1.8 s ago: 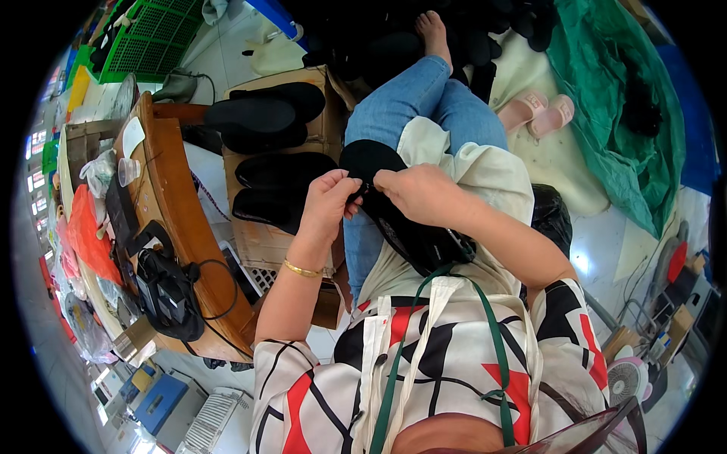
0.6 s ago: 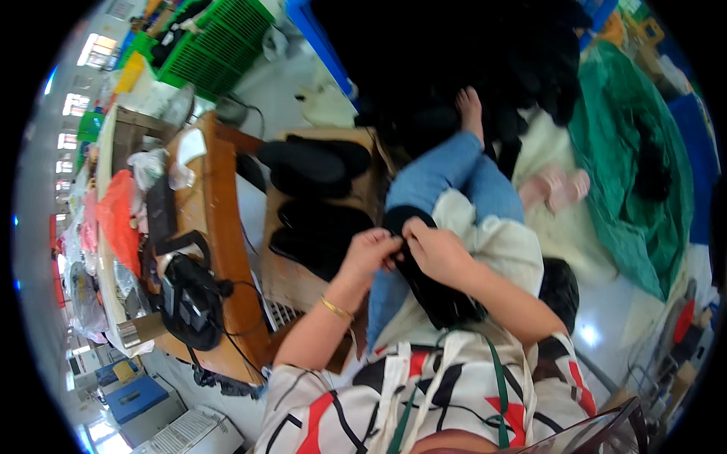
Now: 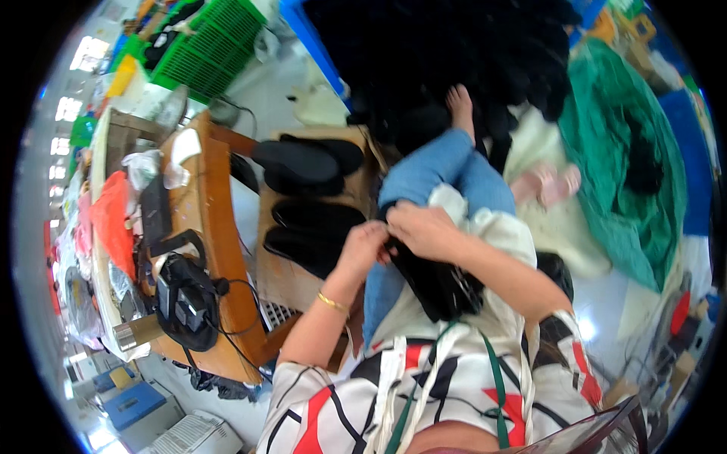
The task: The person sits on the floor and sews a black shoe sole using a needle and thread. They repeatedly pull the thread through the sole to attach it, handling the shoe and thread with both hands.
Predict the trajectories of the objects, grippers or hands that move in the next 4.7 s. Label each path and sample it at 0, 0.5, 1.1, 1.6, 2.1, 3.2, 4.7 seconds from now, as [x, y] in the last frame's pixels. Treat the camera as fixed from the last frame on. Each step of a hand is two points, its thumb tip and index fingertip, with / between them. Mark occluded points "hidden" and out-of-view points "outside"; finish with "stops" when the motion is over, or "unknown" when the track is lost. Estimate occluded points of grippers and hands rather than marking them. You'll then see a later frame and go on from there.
black cloth shoe: [429, 276] [422, 269] [414, 264] [415, 272] [428, 314] stops
needle with black thread: [393, 223] [398, 209] hidden hidden hidden [450, 269] [454, 261]
left hand: [386, 228]/[394, 235] [390, 229]/[388, 236] [387, 247]/[389, 229] [400, 223]/[403, 208] [440, 279]/[455, 271] [441, 275]/[433, 275] [445, 273]/[442, 264]
right hand: [395, 229]/[400, 224] [407, 190]/[408, 199] [400, 242]/[407, 222] [419, 225]/[422, 224] [462, 295]/[469, 297] [467, 278]/[466, 275] [467, 265]/[469, 264]

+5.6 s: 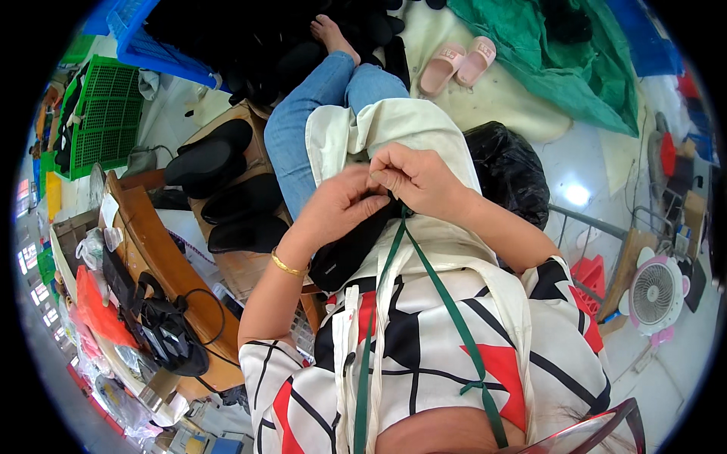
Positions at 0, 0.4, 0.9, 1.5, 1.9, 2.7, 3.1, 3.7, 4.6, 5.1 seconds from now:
black cloth shoe: [350, 244] [365, 204] [367, 200] [364, 194] [362, 194] [367, 203] [340, 183] [358, 207] outside outside
thread snips on green ribbon: hidden [396, 217] [437, 187] [385, 187] [383, 184] [376, 188] [392, 220] stops
needle with black thread: [377, 205] [386, 222] [389, 223] hidden hidden hidden hidden hidden hidden hidden
left hand: [381, 197]/[379, 183] [381, 228]/[375, 226] [386, 226]/[379, 227] [389, 228]/[384, 227] [388, 226]/[383, 226] [376, 215]/[364, 211] [341, 211]/[342, 201] [339, 208]/[334, 221] [213, 232]/[228, 239] [284, 251]/[282, 254]
right hand: [377, 177]/[382, 173] [400, 212]/[412, 193] [436, 206]/[429, 203] [390, 193]/[391, 180] [385, 192]/[394, 184] [398, 141]/[393, 144] [383, 153]/[399, 164] [380, 184]/[394, 187] [464, 117]/[460, 126] [397, 128]/[401, 146]

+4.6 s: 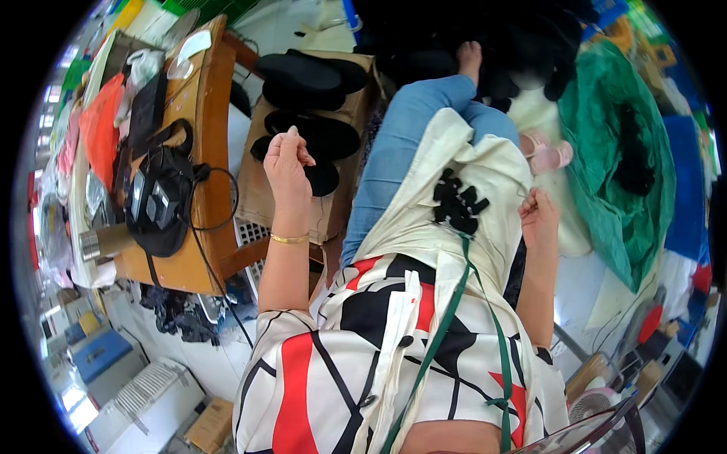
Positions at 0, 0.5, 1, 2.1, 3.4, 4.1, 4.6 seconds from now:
black cloth shoe: [578, 107] [594, 96] stops
needle with black thread: hidden hidden hidden [398, 187] [446, 190] [455, 194] [462, 197]
left hand: [296, 131]/[304, 147] [319, 200]/[313, 201] [330, 218]/[325, 219] [316, 168]/[321, 177] [432, 167]/[445, 180] [412, 170]/[410, 176] [463, 207]/[465, 209]
right hand: [542, 188]/[535, 193] [497, 163]/[490, 178] [468, 177]/[465, 190] [407, 190]/[409, 190] [452, 207]/[458, 209] [475, 196]/[467, 185] [476, 197]/[466, 196]

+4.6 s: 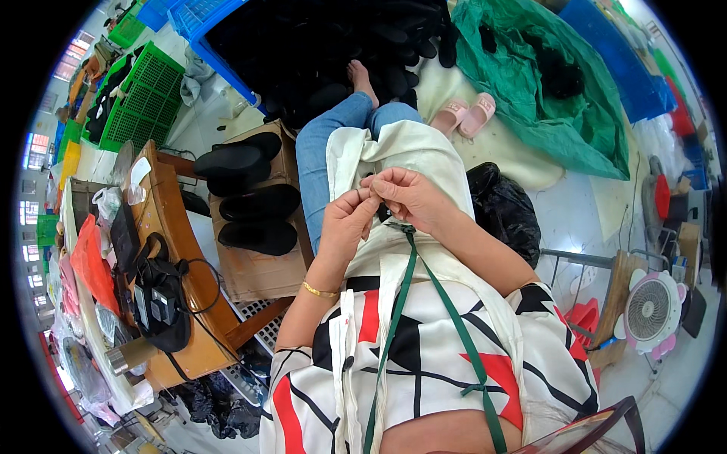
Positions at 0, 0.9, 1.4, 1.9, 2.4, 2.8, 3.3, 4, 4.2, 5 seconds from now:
needle with black thread: [369, 188] [361, 191] [372, 196] [339, 209] [352, 207] [341, 212] [350, 205] [355, 208] stops
left hand: [375, 196]/[382, 197] [365, 191]/[372, 187] [360, 198]/[360, 197] [315, 196]/[322, 199] [347, 213]/[354, 226] [361, 230]/[356, 226] [342, 208]/[344, 209] [343, 200]/[346, 205] [333, 195]/[337, 200] [334, 198]/[342, 203]
right hand: [378, 182]/[372, 186] [369, 196]/[365, 198] [378, 179]/[373, 190] [373, 191]/[377, 196] [359, 201]/[362, 209] [348, 213]/[349, 219] [354, 212]/[359, 210] [364, 215]/[361, 205] [364, 216]/[365, 212] [358, 210]/[359, 213]

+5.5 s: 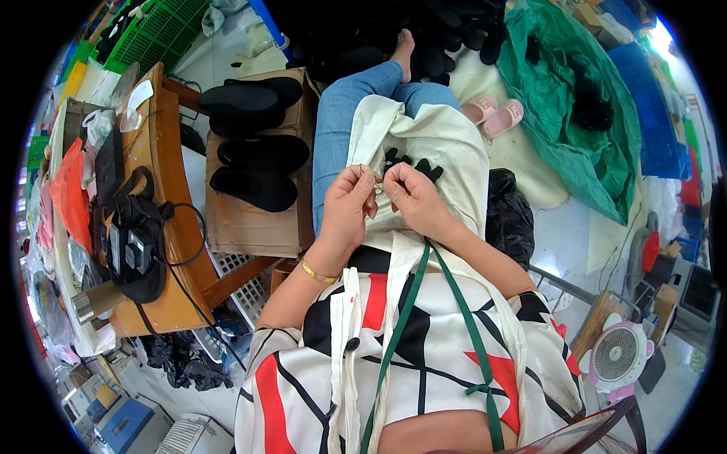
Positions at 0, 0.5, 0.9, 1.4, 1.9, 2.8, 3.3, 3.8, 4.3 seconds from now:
needle with black thread: [378, 183] [377, 181] [381, 182] [383, 178] [382, 181] [381, 182] [367, 182] [356, 196] [323, 163]
left hand: [369, 172]/[372, 177] [364, 170]/[367, 175] [374, 173]/[376, 178] [378, 174]/[380, 180] [373, 171]/[375, 180] [373, 175]/[374, 184] [355, 167]/[351, 168] [314, 163]/[316, 172] [287, 174]/[290, 176]
right hand: [383, 186]/[390, 189] [385, 180]/[384, 185] [385, 182]/[389, 188] [383, 185]/[388, 189] [388, 178]/[386, 185] [393, 173]/[391, 184] [378, 192]/[385, 192] [387, 188]/[390, 187] [370, 151]/[368, 148]

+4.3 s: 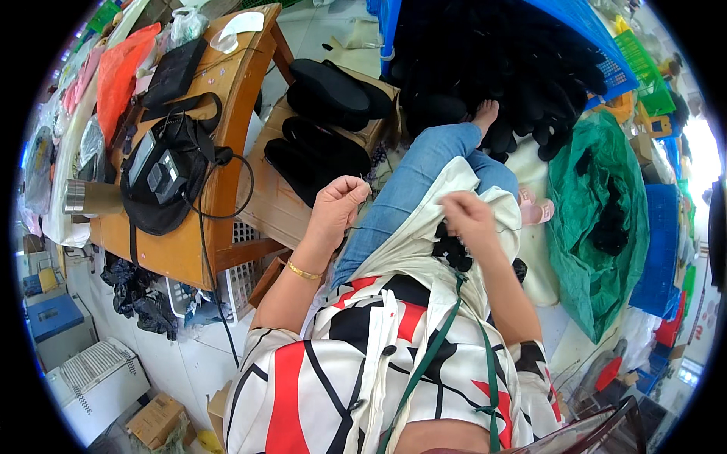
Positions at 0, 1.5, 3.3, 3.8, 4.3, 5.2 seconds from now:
needle with black thread: [400, 195] [393, 187] [608, 241] [576, 239] [581, 269] [463, 213]
left hand: [364, 187]/[365, 191] [297, 238]/[298, 242] [493, 203]/[485, 208] [461, 191]/[455, 197] [454, 202]/[448, 207] [447, 204]/[447, 210]
right hand: [444, 205]/[441, 200] [460, 128]/[445, 127] [687, 271]/[685, 277] unknown

